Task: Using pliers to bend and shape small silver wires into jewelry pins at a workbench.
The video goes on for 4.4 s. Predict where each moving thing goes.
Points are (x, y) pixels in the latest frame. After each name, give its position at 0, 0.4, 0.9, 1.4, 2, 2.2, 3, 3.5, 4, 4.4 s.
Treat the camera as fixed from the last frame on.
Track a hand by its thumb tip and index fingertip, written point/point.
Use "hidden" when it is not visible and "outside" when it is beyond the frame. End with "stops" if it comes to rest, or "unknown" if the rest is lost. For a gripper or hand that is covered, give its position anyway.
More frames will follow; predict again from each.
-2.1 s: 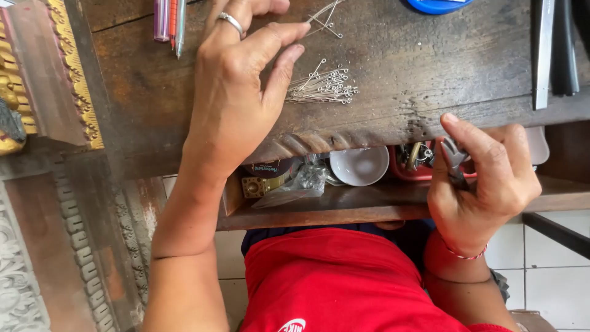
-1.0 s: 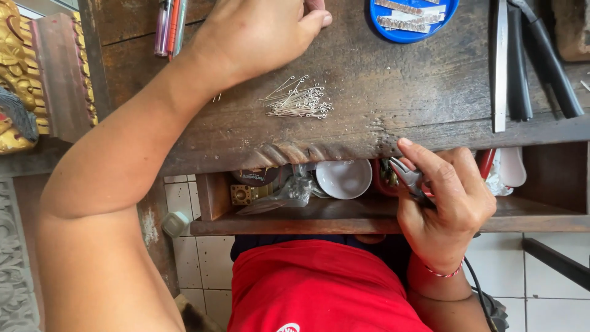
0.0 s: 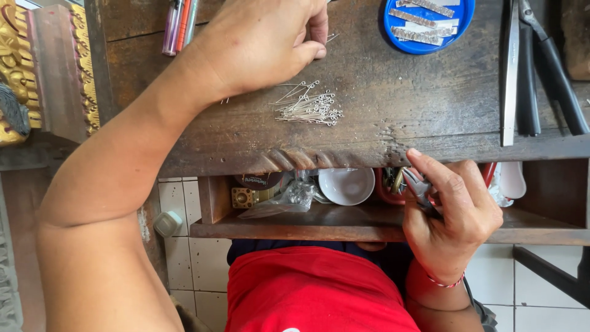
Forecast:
small pointed pliers: (419, 187) (420, 190) (415, 185) (432, 198) (393, 182) (391, 182) (396, 178) (391, 195) (375, 203) (375, 211)
left hand: (319, 53)/(313, 46) (306, 54)/(306, 44) unknown
right hand: (418, 170)/(416, 154) (422, 178)/(416, 155) (408, 158)/(407, 149) (393, 200)/(393, 159) (388, 173)/(383, 150) (388, 173)/(379, 154) (383, 181)/(371, 160) (369, 197)/(360, 209) (350, 223)/(333, 209) (356, 235)/(335, 232)

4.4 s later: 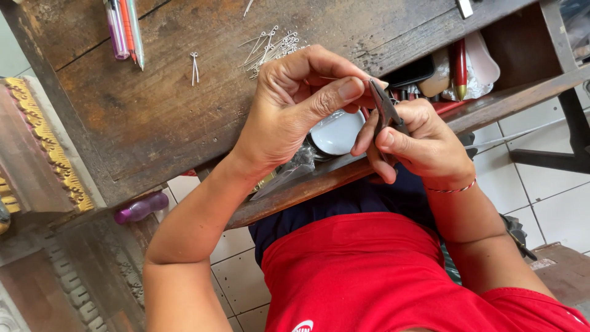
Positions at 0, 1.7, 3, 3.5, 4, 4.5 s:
small pointed pliers: (386, 109) (464, 57) (382, 98) (367, 88) (377, 83) (366, 82)
thin silver wire: (343, 80) (294, 30) (318, 75) (323, 69) (326, 59) hidden
left hand: (356, 88)/(359, 84) (296, 37)/(295, 35) (340, 78)/(340, 77) (335, 70)/(338, 68) (330, 63)/(333, 56) (333, 73)/(338, 63)
right hand: (379, 136)/(357, 152) (438, 52)/(410, 58) (361, 111)/(349, 109) (355, 99)/(348, 86) (360, 95)/(347, 76) (366, 93)/(352, 81)

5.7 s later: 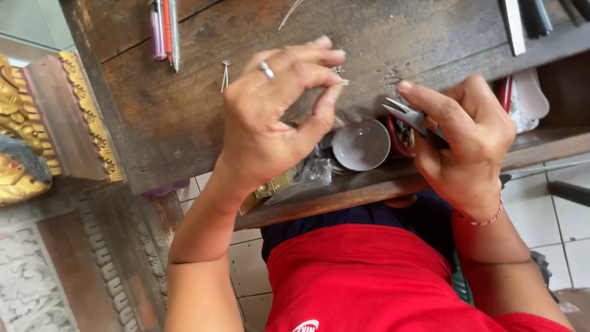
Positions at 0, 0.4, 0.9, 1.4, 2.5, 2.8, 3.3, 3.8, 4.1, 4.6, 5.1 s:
small pointed pliers: (415, 119) (425, 132) (416, 131) (424, 126) (407, 109) (422, 107) (411, 109) (420, 126) (398, 145) (401, 151) (396, 138)
thin silver wire: (289, 12) (289, 12) (310, 1) (308, 1) (367, 84) (381, 103) hidden hidden hidden hidden (344, 120)
left hand: (334, 85)/(336, 88) (294, 28)/(284, 6) (304, 10)/(296, 13) (310, 10)/(304, 2) (350, 107)/(361, 102) (365, 129)/(379, 96) (359, 114)/(362, 92) (361, 113)/(360, 106) (367, 127)/(377, 123) (369, 133)/(376, 124) (367, 119)/(353, 126)
right hand: (432, 126)/(407, 89) (440, 127)/(414, 98) (439, 128)/(408, 97) (423, 123)/(406, 101) (387, 117)/(387, 92) (394, 120)/(391, 99) (392, 122)/(383, 98) (395, 137)/(382, 112) (377, 168)/(356, 154) (392, 180)/(367, 185) (380, 162)/(362, 166)

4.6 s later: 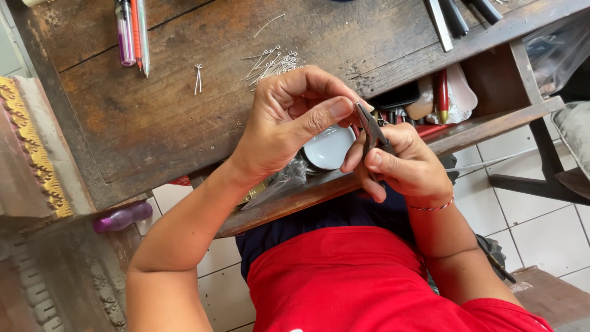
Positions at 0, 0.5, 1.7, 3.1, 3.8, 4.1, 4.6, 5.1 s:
small pointed pliers: (372, 131) (366, 122) (382, 123) (385, 144) (381, 117) (378, 113) (374, 117) (384, 124)
thin silver wire: hidden (323, 101) (330, 101) (356, 122) (344, 96) (348, 101) (344, 107) (341, 113)
left hand: (346, 108)/(351, 101) (342, 99)/(331, 107) (342, 105)/(337, 108) (357, 127)/(358, 126) (344, 100)/(346, 97) (346, 104)/(349, 103) (345, 103)/(347, 105) (357, 118)/(354, 114)
right hand: (368, 157)/(346, 168) (355, 144)/(339, 152) (365, 137)/(347, 131) (371, 148)/(360, 144) (384, 139)/(358, 113) (386, 140)/(358, 108) (374, 124)/(360, 111) (400, 120)/(378, 93)

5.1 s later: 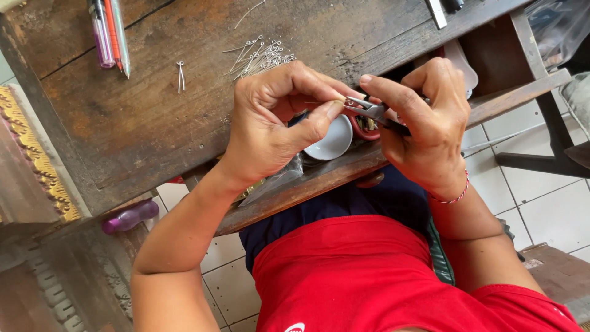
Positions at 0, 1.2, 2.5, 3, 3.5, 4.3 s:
small pointed pliers: (375, 112) (403, 92) (370, 101) (367, 105) (364, 109) (350, 82)
left hand: (342, 108)/(339, 104) (237, 33)/(240, 35) (250, 30)/outside outside/(266, 1) unknown
right hand: (393, 106)/(367, 79) (383, 83)/(375, 78) (365, 105)/(358, 90) (365, 112)/(356, 95) (358, 114)/(353, 99) (343, 87)/(337, 61)

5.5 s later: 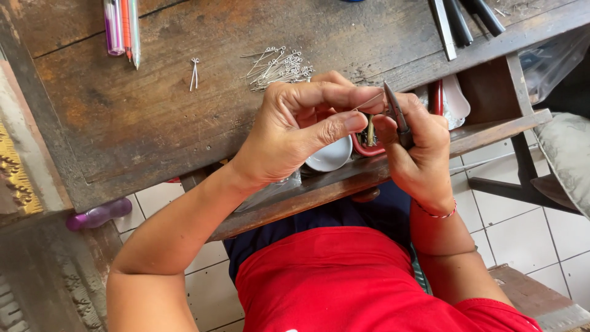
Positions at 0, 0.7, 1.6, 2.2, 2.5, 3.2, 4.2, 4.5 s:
small pointed pliers: (397, 113) (393, 108) (374, 127) (380, 131) (372, 122) (375, 125) (372, 126) (370, 118)
thin silver wire: (367, 102) (357, 101) (348, 101) (341, 101) (340, 102) (337, 104) stops
left hand: (360, 125)/(373, 93) (372, 118)/(367, 96) (358, 109)/(363, 107) (356, 110)/(353, 105) (354, 106)/(353, 104) (357, 111)/(353, 105) (359, 110)/(357, 101) (355, 106)/(355, 96)
right hand: (379, 117)/(372, 103) (377, 117)/(368, 101) (366, 151)/(344, 159) (376, 154)/(357, 168) (362, 128)/(359, 121) (360, 144)/(345, 143) (361, 131)/(353, 115) (359, 127)/(351, 115)

